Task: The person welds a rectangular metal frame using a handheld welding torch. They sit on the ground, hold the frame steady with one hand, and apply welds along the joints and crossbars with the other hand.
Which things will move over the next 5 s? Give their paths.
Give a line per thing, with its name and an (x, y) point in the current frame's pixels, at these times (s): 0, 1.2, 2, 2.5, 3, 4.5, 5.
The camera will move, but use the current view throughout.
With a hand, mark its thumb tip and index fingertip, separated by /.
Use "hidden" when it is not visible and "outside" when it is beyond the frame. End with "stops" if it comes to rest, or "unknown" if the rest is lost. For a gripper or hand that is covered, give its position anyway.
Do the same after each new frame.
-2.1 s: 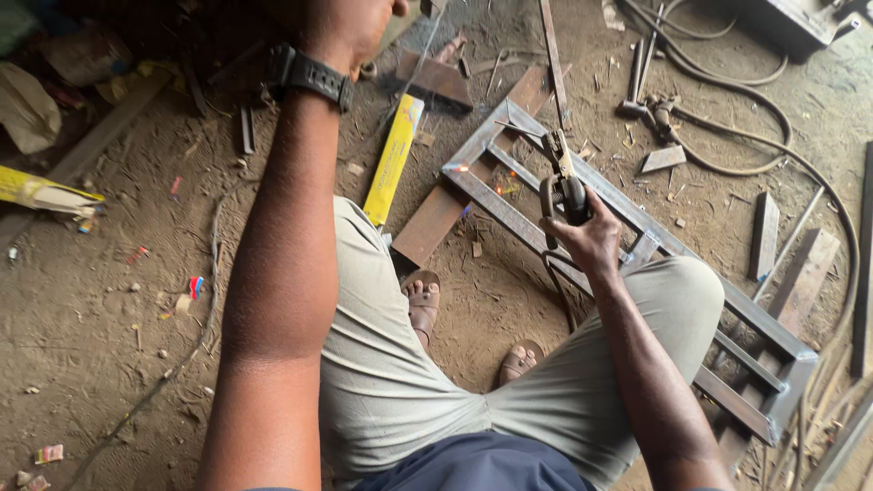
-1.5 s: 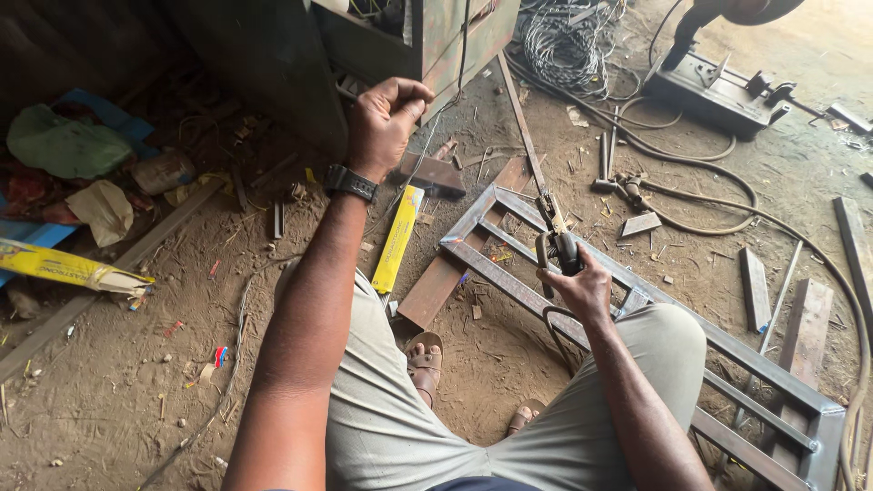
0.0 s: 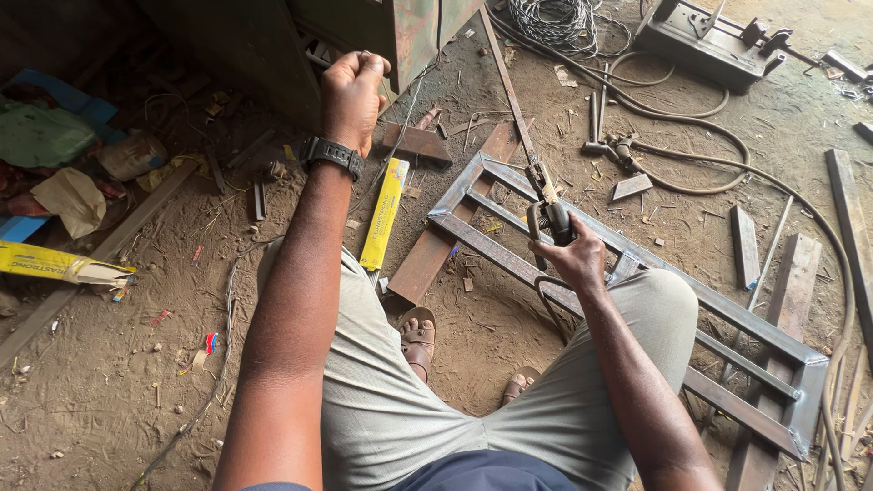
welding electrode holder with electrode: (552, 209) (561, 206) (602, 227) (599, 225) (601, 226) (600, 224) (593, 180)
thin metal filler rod: hidden hidden (413, 104) (417, 92) (448, 107) (447, 93) (464, 128)
left hand: (377, 59)/(388, 72) (417, 83)/(413, 71) (384, 44)/(409, 90) (414, 101)/(422, 104) (440, 117)/(453, 110) (462, 109)/(460, 117) (473, 197)/(461, 196)
right hand: (533, 245)/(563, 215) (538, 242)/(575, 209) (590, 214)/(586, 220) (585, 214)/(584, 221) (587, 215)/(585, 221) (585, 216)/(582, 222) (558, 218)/(586, 206)

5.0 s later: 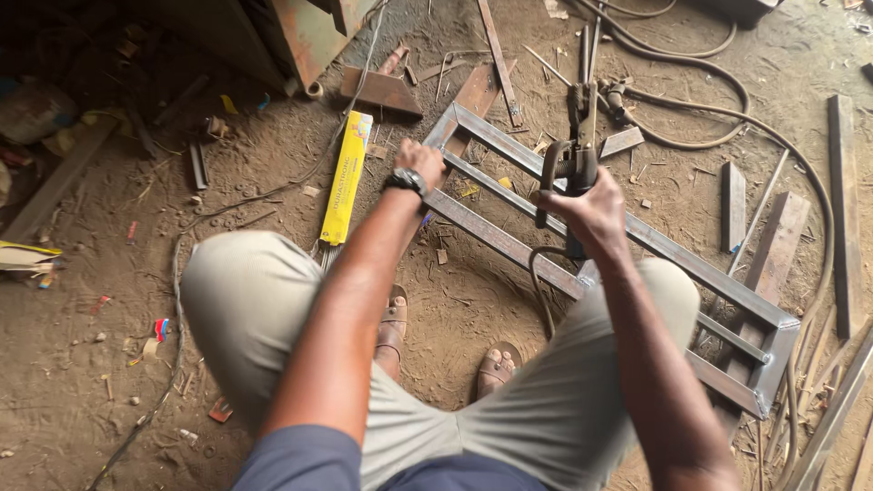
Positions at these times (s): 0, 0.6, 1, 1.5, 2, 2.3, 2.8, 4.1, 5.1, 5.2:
welding electrode holder with electrode: (581, 150) (559, 151) (567, 147) (554, 149) (548, 147) (547, 148) (543, 149) (502, 141) stops
thin metal filler rod: (429, 82) (447, 110) (456, 124) (459, 121) stops
left hand: (444, 164)/(431, 162) (469, 138)/(470, 140) (469, 140)/(470, 141) (469, 139)/(466, 141) (459, 136)/(459, 132) (461, 133)/(460, 142) (464, 141)/(463, 146) (463, 137)/(461, 144) (474, 126)/(455, 99) (474, 150)/(457, 127)
right hand: (539, 195)/(571, 179) (535, 195)/(568, 169) (537, 187)/(573, 162) (528, 192)/(561, 165) (524, 188)/(554, 161) (523, 190)/(556, 162) (518, 190)/(550, 162) (486, 180)/(521, 137) stops

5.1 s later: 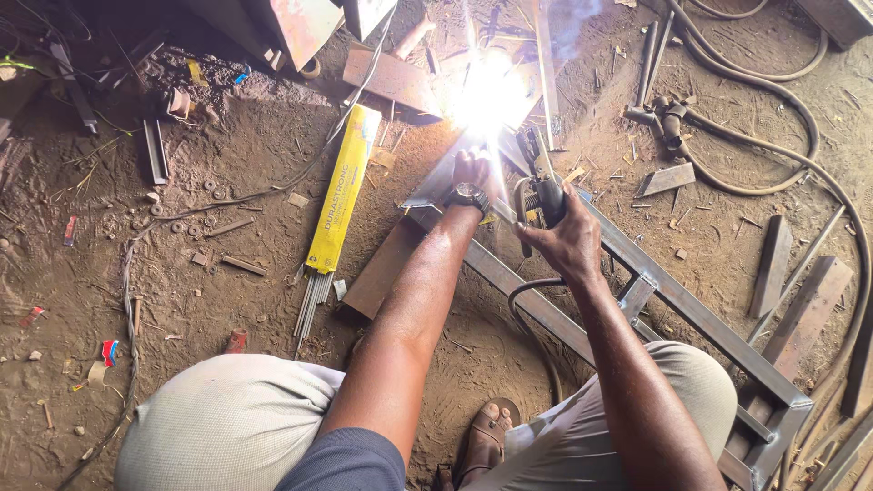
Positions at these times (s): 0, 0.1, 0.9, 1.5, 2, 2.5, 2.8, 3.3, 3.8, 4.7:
left hand: (510, 156)/(490, 117) (504, 183)/(486, 150) (494, 167)/(489, 171) (508, 195)/(490, 170) (501, 158)/(490, 167) (502, 159)/(496, 163) (495, 158)/(491, 168) (500, 161)/(492, 162) (495, 164)/(490, 173) (504, 156)/(498, 155)

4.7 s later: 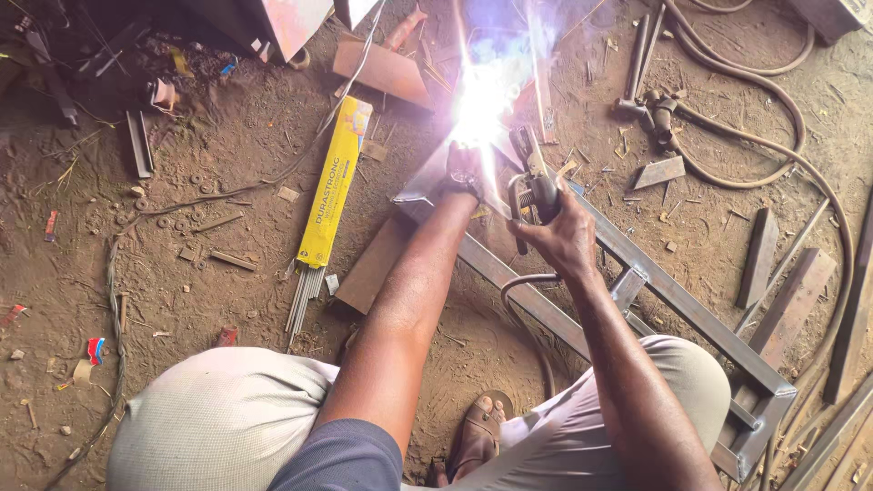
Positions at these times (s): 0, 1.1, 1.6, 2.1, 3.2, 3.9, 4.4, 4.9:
left hand: (497, 149)/(490, 148) (489, 157)/(484, 166) (488, 153)/(483, 160) (489, 152)/(483, 165) (486, 161)/(479, 167) (491, 157)/(488, 155) (488, 163)/(482, 153) (488, 151)/(483, 162)
right hand: (513, 228)/(548, 187) (513, 224)/(560, 176) (514, 228)/(553, 187) (514, 226)/(561, 178) (513, 228)/(559, 180) (511, 226)/(545, 195) (512, 231)/(562, 181) (515, 228)/(564, 178)

